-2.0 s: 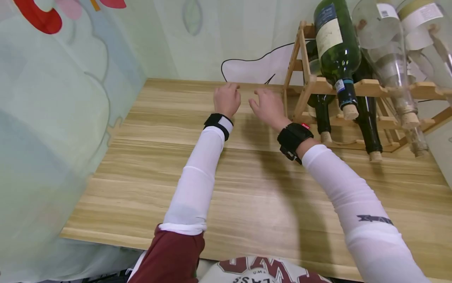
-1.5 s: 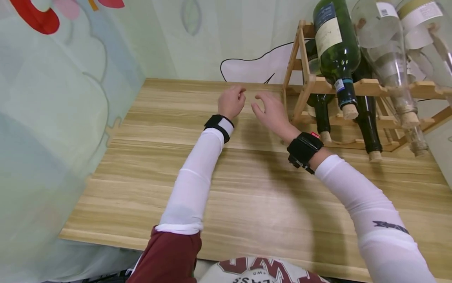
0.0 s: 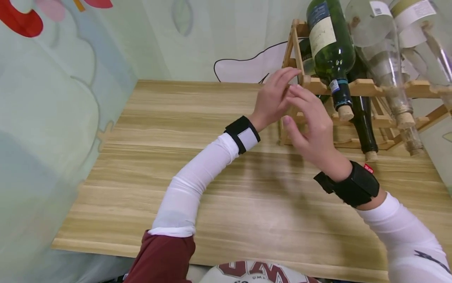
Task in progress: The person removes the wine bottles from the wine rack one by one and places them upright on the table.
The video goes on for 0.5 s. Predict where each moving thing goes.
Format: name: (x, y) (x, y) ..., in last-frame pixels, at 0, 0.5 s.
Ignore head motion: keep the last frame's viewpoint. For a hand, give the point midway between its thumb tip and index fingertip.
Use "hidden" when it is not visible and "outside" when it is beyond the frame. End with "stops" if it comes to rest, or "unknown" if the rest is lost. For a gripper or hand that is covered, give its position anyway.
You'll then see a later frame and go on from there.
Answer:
left hand: (288, 81) (302, 83)
right hand: (277, 109) (301, 99)

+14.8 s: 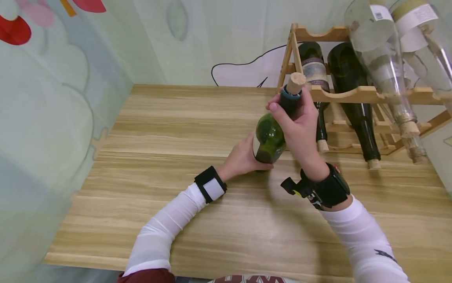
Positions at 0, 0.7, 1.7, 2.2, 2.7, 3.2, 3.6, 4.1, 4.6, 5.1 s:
green wine bottle with cream and blue label: (272, 132) (262, 126) (258, 114) (258, 109) (258, 104) (258, 100) (258, 96) (258, 90) (257, 86) (257, 84)
left hand: (259, 147) (254, 143) (252, 132) (252, 126) (251, 122) (251, 117) (250, 113) (250, 109) (250, 105) (248, 103)
right hand: (267, 97) (256, 95) (254, 88) (254, 82) (253, 78) (254, 72) (254, 69) (255, 65) (255, 63) (255, 60)

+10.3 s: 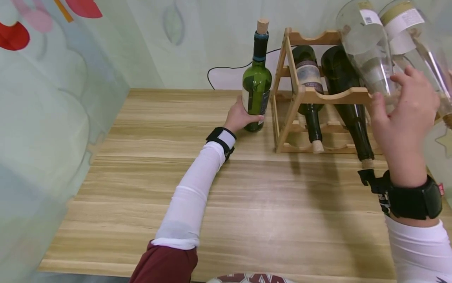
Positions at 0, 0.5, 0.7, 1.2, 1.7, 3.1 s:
right hand: (376, 83) (376, 95) stops

